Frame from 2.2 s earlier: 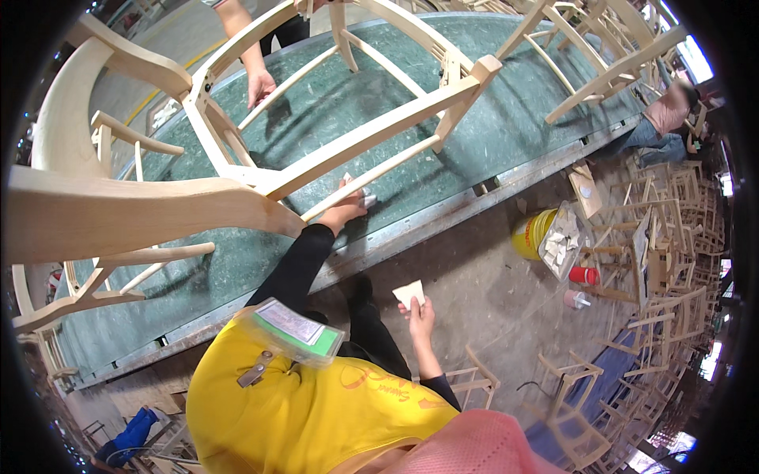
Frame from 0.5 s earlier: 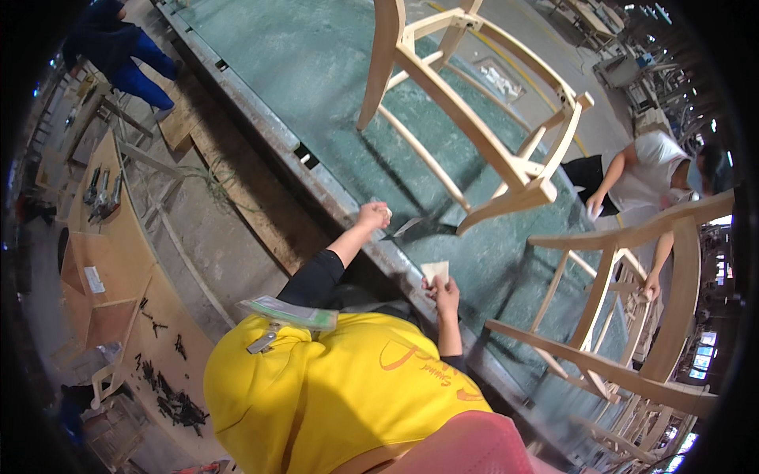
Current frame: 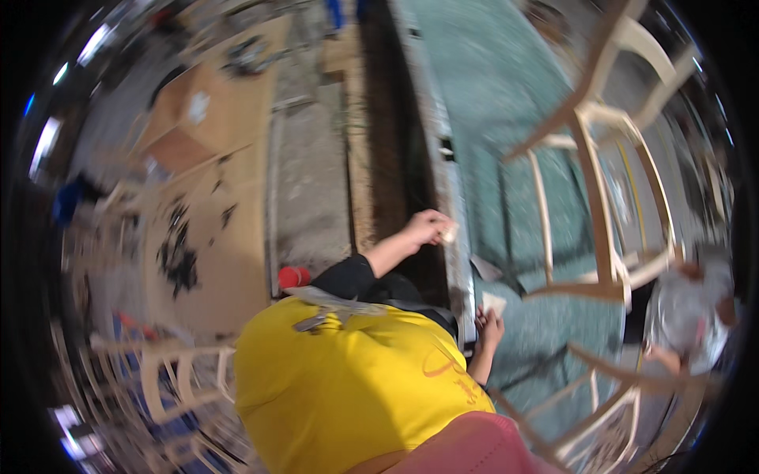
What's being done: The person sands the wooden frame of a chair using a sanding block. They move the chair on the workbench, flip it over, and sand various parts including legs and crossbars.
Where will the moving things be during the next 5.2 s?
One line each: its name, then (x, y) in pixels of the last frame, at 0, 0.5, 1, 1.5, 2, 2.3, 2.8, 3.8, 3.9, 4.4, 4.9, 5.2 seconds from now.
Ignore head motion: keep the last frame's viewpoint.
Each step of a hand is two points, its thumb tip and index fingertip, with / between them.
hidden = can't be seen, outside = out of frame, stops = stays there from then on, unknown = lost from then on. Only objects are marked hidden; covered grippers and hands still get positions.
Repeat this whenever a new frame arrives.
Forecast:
cream sandpaper piece: (493, 305) (511, 285) (512, 289) (514, 294) (514, 294) (509, 292) (511, 285) (517, 264) (522, 257) (532, 204) (525, 210) (527, 204)
crumpled off-white rag: (447, 232) (433, 223) (496, 242) (502, 275) (532, 368) (510, 382) (497, 363) (507, 284) (515, 277) (577, 301) (585, 298) (586, 297)
left hand: (448, 221)/(448, 223) (433, 208)/(434, 226) (481, 234)/(482, 248) (500, 265)/(503, 279) (468, 287)/(472, 282) (484, 291)/(495, 293) (493, 301)/(492, 300) (505, 263)/(509, 266) (511, 259)/(516, 263) (524, 204)/(526, 206) (517, 209)/(517, 213) (518, 204)/(519, 207)
right hand: (490, 309)/(489, 308) (506, 287)/(507, 289) (502, 288)/(512, 275) (499, 285)/(510, 269) (536, 360)/(522, 359) (516, 374)/(505, 374) (502, 360)/(493, 353) (507, 276)/(496, 281) (515, 270)/(504, 276) (580, 292)/(585, 300) (591, 287)/(590, 297) (592, 287)/(592, 297)

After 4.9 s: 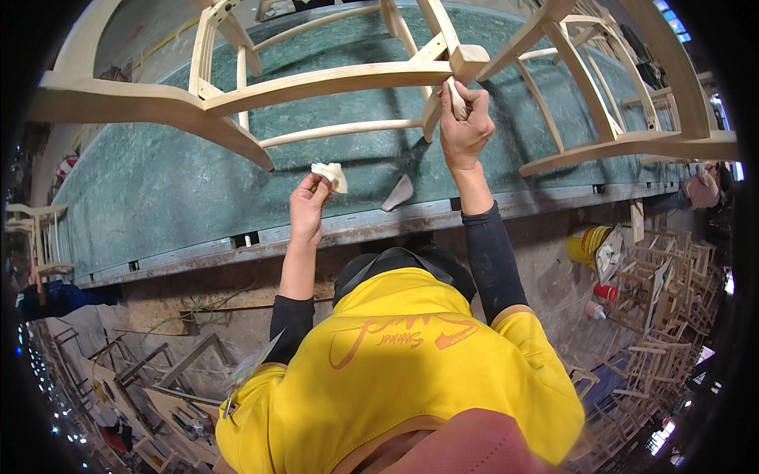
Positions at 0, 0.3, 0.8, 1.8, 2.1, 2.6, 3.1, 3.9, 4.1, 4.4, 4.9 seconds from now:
cream sandpaper piece: (330, 177) (321, 174) (324, 176) (337, 166) (430, 92) (450, 87) (448, 71) (439, 89) (436, 93) (449, 81) (436, 91)
crumpled off-white rag: (457, 100) (457, 98) (457, 100) (492, 94) (449, 9) (441, 18) stops
left hand: (326, 177)/(330, 173) (319, 176)/(323, 171) (323, 178)/(326, 173) (337, 168)/(338, 163) (422, 103)/(416, 92) (444, 100)/(443, 93) (451, 86)/(450, 74) (443, 105)/(441, 98) (439, 106)/(438, 97) (450, 100)/(449, 92) (441, 107)/(440, 100)
right hand: (443, 88)/(457, 91) (443, 86)/(457, 89) (446, 88)/(457, 91) (476, 75)/(485, 79) (434, 14)/(444, 10) (424, 16)/(433, 17) (424, 17)/(431, 16) (435, 18)/(440, 18) stops

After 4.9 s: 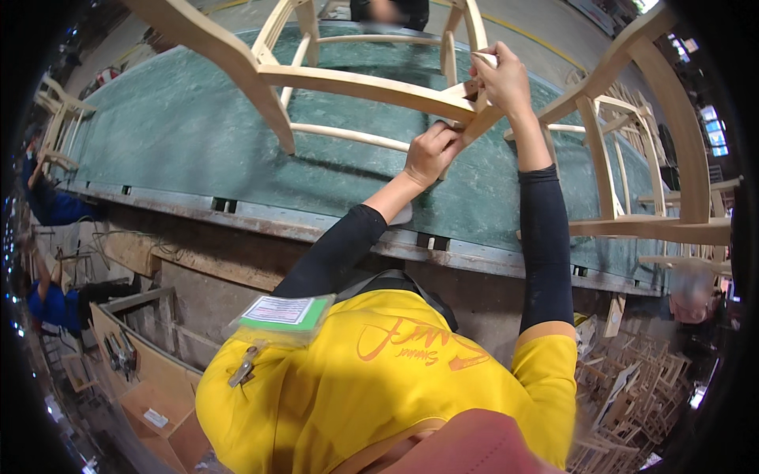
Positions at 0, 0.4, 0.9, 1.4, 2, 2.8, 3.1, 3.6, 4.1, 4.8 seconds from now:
unfinished wooden chair frame: (362, 85) (363, 80) (370, 80) (372, 88) (370, 93) (366, 92) (365, 101) (365, 101) (359, 94) (373, 40)
cream sandpaper piece: (457, 126) (392, 175) (333, 224) (308, 234) (310, 207) (253, 140) (251, 131) (329, 186) stops
crumpled off-white rag: (485, 60) (488, 62) (487, 63) (495, 67) (504, 69) (509, 66) (506, 65) (475, 149) (455, 196) (455, 196)
left hand: (457, 142)/(458, 135) (451, 148)/(449, 142) (332, 224)/(331, 219) (304, 232)/(306, 233) (313, 204)/(313, 205) (256, 139)/(264, 142) (254, 133)/(256, 134) (273, 102)/(234, 90) (259, 43)/(257, 51) outside
right hand: (475, 58)/(481, 60) (475, 56)/(480, 59) (480, 57)/(484, 60) (492, 62)/(498, 62) (509, 67)/(517, 70) (513, 66)/(518, 69) (509, 68)/(515, 71) (521, 150)/(528, 155) (467, 158)/(472, 151) (512, 115)/(490, 115)

